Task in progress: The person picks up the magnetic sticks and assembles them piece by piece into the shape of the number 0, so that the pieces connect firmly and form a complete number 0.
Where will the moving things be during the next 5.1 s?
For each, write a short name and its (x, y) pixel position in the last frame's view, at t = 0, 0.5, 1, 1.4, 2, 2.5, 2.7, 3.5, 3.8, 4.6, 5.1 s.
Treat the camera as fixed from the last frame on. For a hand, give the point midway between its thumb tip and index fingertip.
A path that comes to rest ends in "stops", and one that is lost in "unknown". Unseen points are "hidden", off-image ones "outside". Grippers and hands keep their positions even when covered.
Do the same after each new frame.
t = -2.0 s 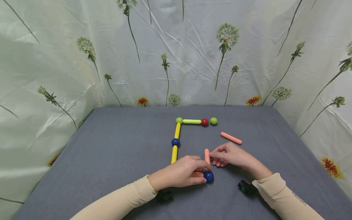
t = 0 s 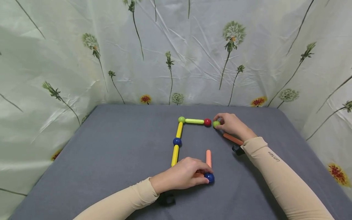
green magnetic ball: (216, 124) (213, 125) (211, 130) (210, 136) (208, 141) (209, 144) stops
left hand: (210, 180) (209, 180) (209, 180) (209, 181) (209, 181) (209, 180) (209, 180) (209, 180) (209, 180) (188, 131) (181, 122)
right hand: (213, 124) (210, 126) (209, 130) (208, 137) (206, 141) (207, 144) (207, 145) (205, 145) (205, 146) (216, 140) (229, 137)

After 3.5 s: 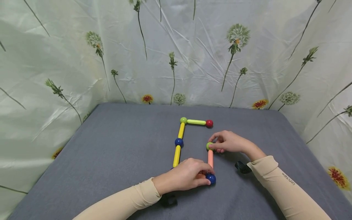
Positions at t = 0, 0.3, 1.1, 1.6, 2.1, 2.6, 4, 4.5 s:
salmon pink magnetic stick: (236, 141) (236, 141) (236, 141) (236, 141) (236, 142) (235, 142) (214, 132) (212, 133)
left hand: (211, 181) (212, 181) (191, 132) (183, 122) (186, 121) stops
right hand: (207, 146) (207, 147) (218, 141) (232, 138) (232, 143) (232, 144) (211, 133) (209, 135)

